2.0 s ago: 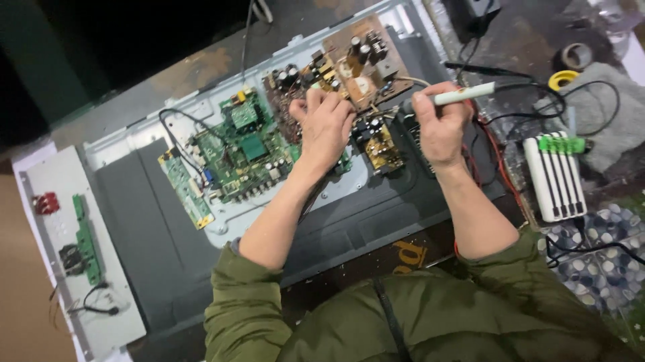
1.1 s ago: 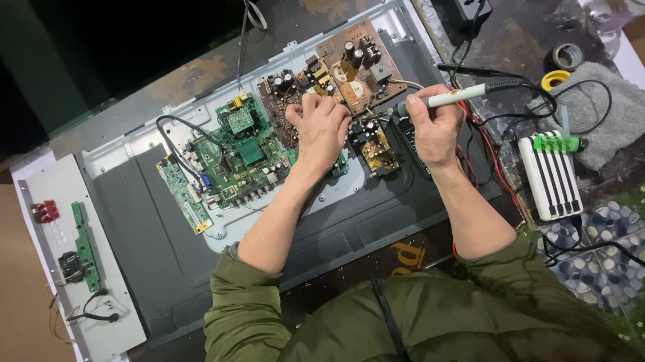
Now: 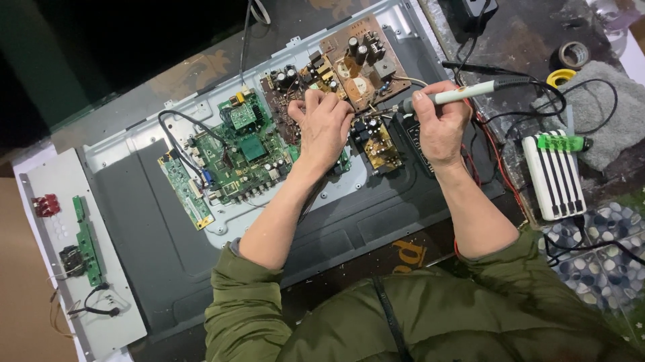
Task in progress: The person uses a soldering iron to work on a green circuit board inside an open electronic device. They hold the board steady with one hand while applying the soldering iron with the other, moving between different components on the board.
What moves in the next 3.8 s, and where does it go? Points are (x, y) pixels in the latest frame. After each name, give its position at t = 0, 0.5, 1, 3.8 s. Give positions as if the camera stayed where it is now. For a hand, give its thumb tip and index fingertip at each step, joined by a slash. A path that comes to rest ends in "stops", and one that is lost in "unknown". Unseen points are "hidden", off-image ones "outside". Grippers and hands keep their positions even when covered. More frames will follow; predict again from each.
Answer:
white and grey soldering iron: (436, 99) (434, 98) (437, 97) (393, 113)
left hand: (353, 113)/(346, 114) (352, 112)/(343, 115) (352, 114)/(344, 113) (319, 107)/(321, 96)
right hand: (416, 91)/(418, 100) (416, 91)/(418, 99) (418, 90)/(421, 97) (372, 109)/(371, 103)

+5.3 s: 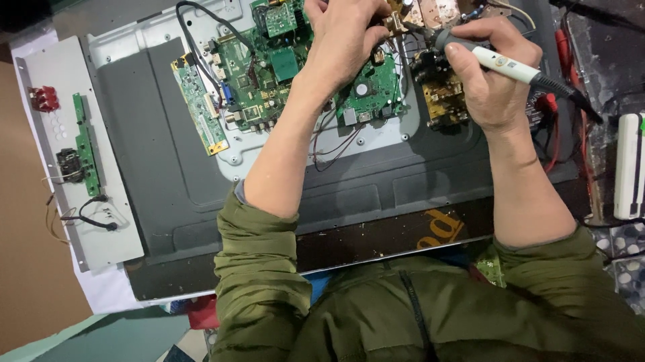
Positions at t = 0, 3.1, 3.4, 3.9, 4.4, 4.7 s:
white and grey soldering iron: (481, 55) (444, 81) stops
left hand: (384, 34)/(385, 20) (381, 40)/(377, 9) (373, 35)/(366, 23) (372, 33)/(361, 26) stops
right hand: (452, 43)/(456, 34) (419, 66)/(429, 56) (420, 67)/(430, 57) (423, 65)/(432, 59) stops

